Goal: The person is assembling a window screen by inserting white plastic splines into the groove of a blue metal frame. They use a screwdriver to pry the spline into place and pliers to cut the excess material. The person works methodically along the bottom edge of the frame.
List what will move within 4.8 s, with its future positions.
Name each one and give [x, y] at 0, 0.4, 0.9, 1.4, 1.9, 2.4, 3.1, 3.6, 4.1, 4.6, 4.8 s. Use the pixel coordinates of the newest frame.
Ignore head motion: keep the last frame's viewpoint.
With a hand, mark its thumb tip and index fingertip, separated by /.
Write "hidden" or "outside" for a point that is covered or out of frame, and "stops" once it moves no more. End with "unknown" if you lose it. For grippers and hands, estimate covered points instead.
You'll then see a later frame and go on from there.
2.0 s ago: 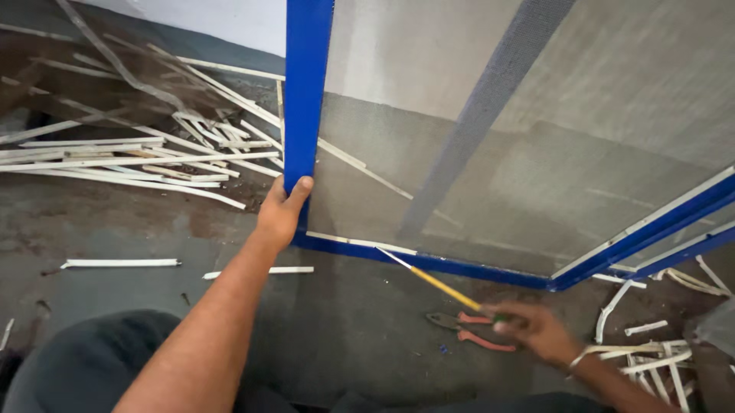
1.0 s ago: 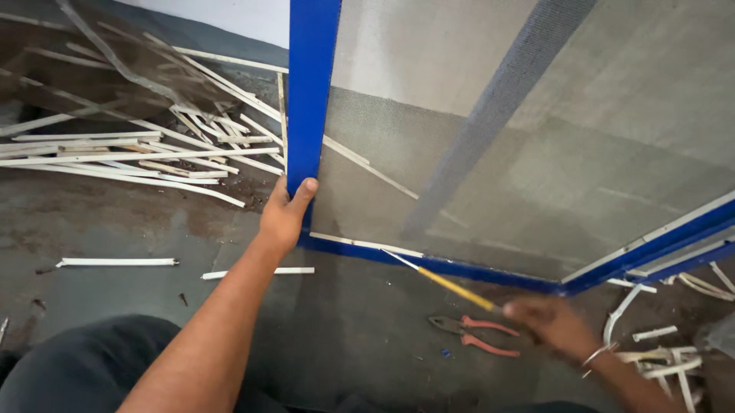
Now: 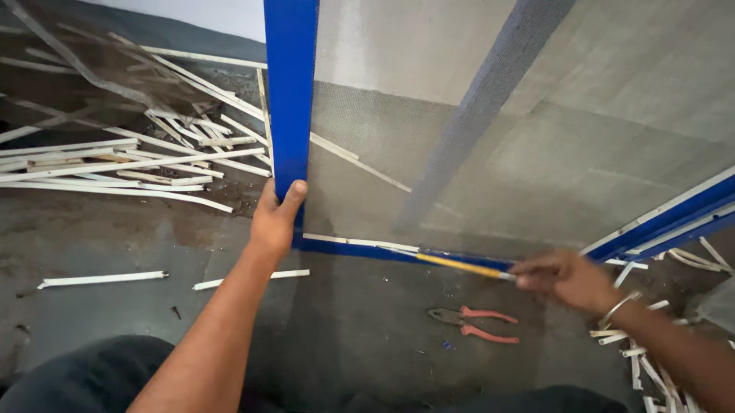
yellow screwdriver with green handle: [482, 271] [472, 286] [420, 214] [385, 308] [371, 321] [436, 292] [403, 293] [441, 276] [417, 269] stops
blue metal screen frame with mesh: [482, 126] [483, 120] [472, 135] [473, 140] [485, 134] [481, 138] [479, 141] [474, 140] [474, 142] [465, 141] [466, 142]
right hand: [511, 285]/[509, 276] [504, 301]/[495, 286] [404, 133]/[413, 140] [371, 398]/[361, 374] [360, 399]/[381, 331] [438, 305]/[435, 298] [393, 294]/[404, 296] [434, 280]/[448, 291] [409, 274]/[424, 280] [403, 275]/[412, 278] [404, 273]/[414, 275]

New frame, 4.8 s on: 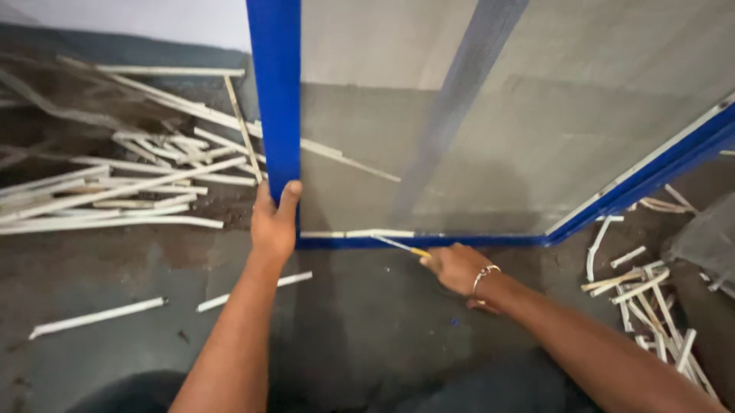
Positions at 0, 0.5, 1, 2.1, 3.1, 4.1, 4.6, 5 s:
yellow screwdriver with green handle: [427, 256] [422, 254] [423, 248] [450, 252] [441, 228] [469, 245] stops
red-handled pliers: [478, 304] [478, 304] [478, 304] [478, 304] [478, 304] [482, 302] [423, 297] [372, 288]
blue metal screen frame with mesh: [459, 120] [466, 116] [467, 119] [477, 107] [496, 98] [475, 123] [468, 118] [468, 118]
left hand: [296, 183]/[287, 183] [296, 186]/[285, 177] [300, 189]/[292, 190] [303, 185]/[295, 192] [322, 182]/[309, 191] [301, 179]/[283, 181] stops
right hand: [419, 258]/[428, 259] [411, 254]/[423, 254] [407, 251]/[421, 246] [409, 256]/[426, 258] [388, 229]/[397, 229] [470, 310]/[486, 284] [410, 294]/[402, 300] [372, 311]/[347, 287]

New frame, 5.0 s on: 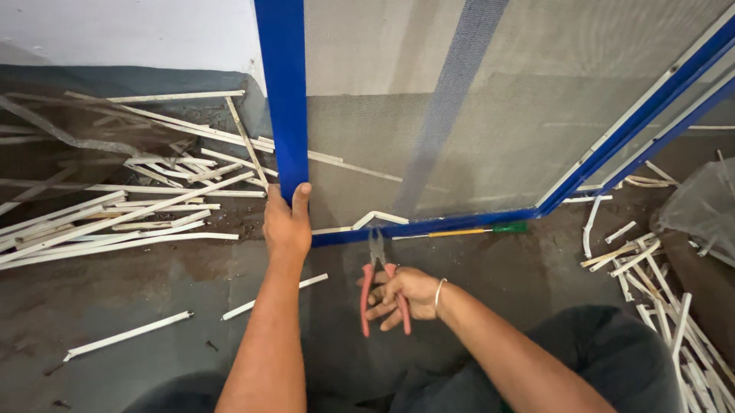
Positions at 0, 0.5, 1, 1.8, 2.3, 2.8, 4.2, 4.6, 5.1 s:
red-handled pliers: [380, 275] [370, 264] [375, 263] [390, 246] [376, 258] [379, 257] [378, 249] [380, 251] [359, 270]
long white plastic spline piece: [378, 215] [378, 215] [378, 215] [381, 213] [381, 214] [382, 214] [383, 211] [383, 211] [336, 230]
right hand: [381, 298]/[355, 280] [371, 281]/[344, 264] [373, 283]/[338, 272] [401, 244]/[374, 238] [385, 256]/[365, 248] [389, 256]/[362, 247] [389, 261]/[366, 240] [390, 261]/[371, 243] [343, 286]/[350, 282]

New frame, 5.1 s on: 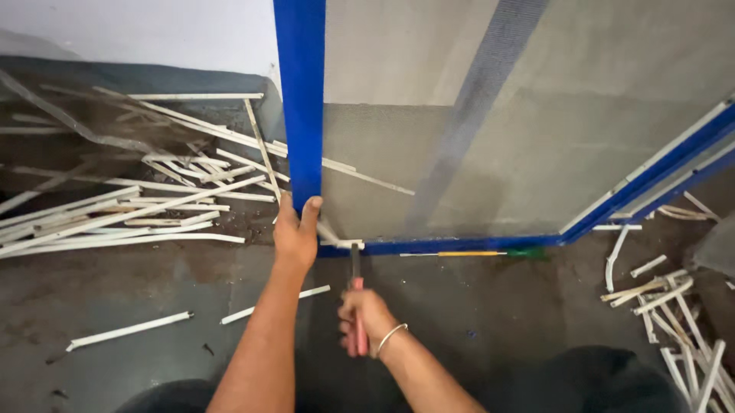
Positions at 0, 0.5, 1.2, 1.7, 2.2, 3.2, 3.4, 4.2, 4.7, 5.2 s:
yellow screwdriver with green handle: [475, 254] [475, 254] [475, 254] [475, 254] [457, 257] [324, 223] [324, 216] [375, 179] [382, 174] [380, 173]
red-handled pliers: [357, 287] [434, 318] [434, 310] [470, 278] [593, 250] [517, 245] [506, 246] [536, 202] [493, 93] [478, 98]
long white plastic spline piece: [339, 241] [435, 253] [360, 262] [208, 237] stops
left hand: [319, 198]/[305, 202] [318, 192]/[300, 196] [360, 281]/[346, 279] [376, 287]/[361, 257] [515, 274]/[511, 251] [330, 185]/[315, 216] [325, 168]/[314, 203] [410, 165]/[391, 159] [415, 168]/[399, 151] [410, 168]/[397, 153]
right hand: [340, 302]/[347, 298] [429, 336]/[417, 302] [445, 327]/[438, 304] [462, 284]/[472, 287] [578, 234]/[562, 241] [505, 238]/[491, 249] [496, 239]/[482, 256] [523, 205]/[533, 172] [467, 89]/[480, 78] [466, 121]/[467, 94]

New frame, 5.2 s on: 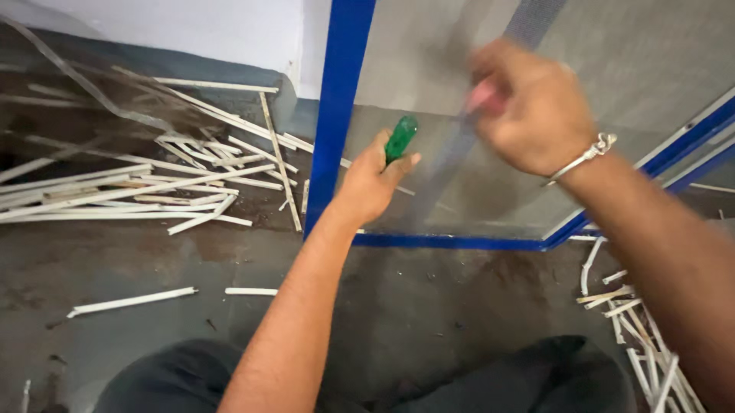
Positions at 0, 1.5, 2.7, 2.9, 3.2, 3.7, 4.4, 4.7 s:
yellow screwdriver with green handle: [386, 164] [365, 303] [388, 300] [394, 314] [405, 302] [492, 295] [474, 329] [474, 329]
red-handled pliers: [486, 94] [425, 292] [425, 292] [425, 292] [425, 292] [425, 292] [397, 285] [377, 277]
blue metal screen frame with mesh: [482, 124] [477, 134] [478, 134] [482, 134] [482, 133] [481, 146] [480, 138] [480, 138]
short white plastic spline piece: [343, 232] [343, 232] [362, 220] [374, 225] stops
left hand: [415, 159]/[403, 146] [337, 155]/[331, 159] [336, 156]/[330, 158] [337, 156]/[331, 158] [334, 157]/[328, 158] [366, 188]/[359, 185] [390, 315]/[357, 307] [376, 286]/[374, 289]
right hand: [471, 117]/[473, 94] [384, 395]/[374, 391] [397, 319]/[397, 346] [390, 333]/[389, 364] [408, 321]/[408, 350] [463, 294]/[485, 286] [407, 294]/[413, 291] [386, 291]/[383, 283]

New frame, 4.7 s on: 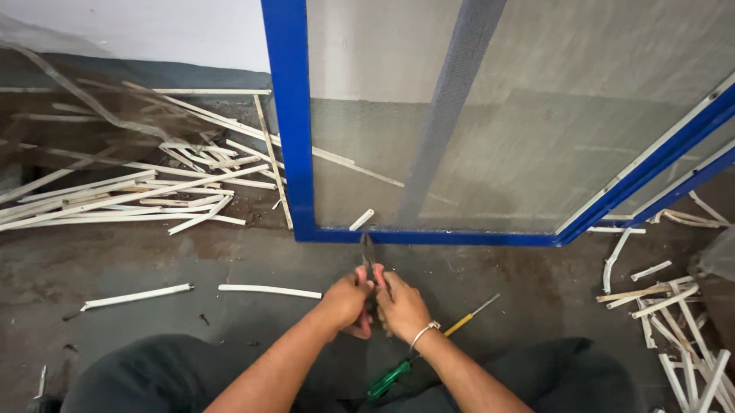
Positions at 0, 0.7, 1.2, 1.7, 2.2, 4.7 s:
red-handled pliers: [370, 273] [361, 265] [361, 256] [358, 237] [333, 249] hidden
blue metal screen frame with mesh: [465, 120] [465, 120] [465, 120] [465, 120] [461, 119] [414, 70]
short white plastic spline piece: [362, 219] [362, 219] [364, 218] [356, 209] [324, 217] hidden
left hand: [369, 282]/[369, 285] [352, 268]/[347, 268] [355, 263]/[351, 261] [347, 255]/[337, 256] [300, 232]/[305, 216] unknown
right hand: [378, 287]/[377, 278] [370, 281]/[363, 275] [379, 266]/[362, 261] [379, 255]/[339, 258] [342, 283]/[343, 268] outside

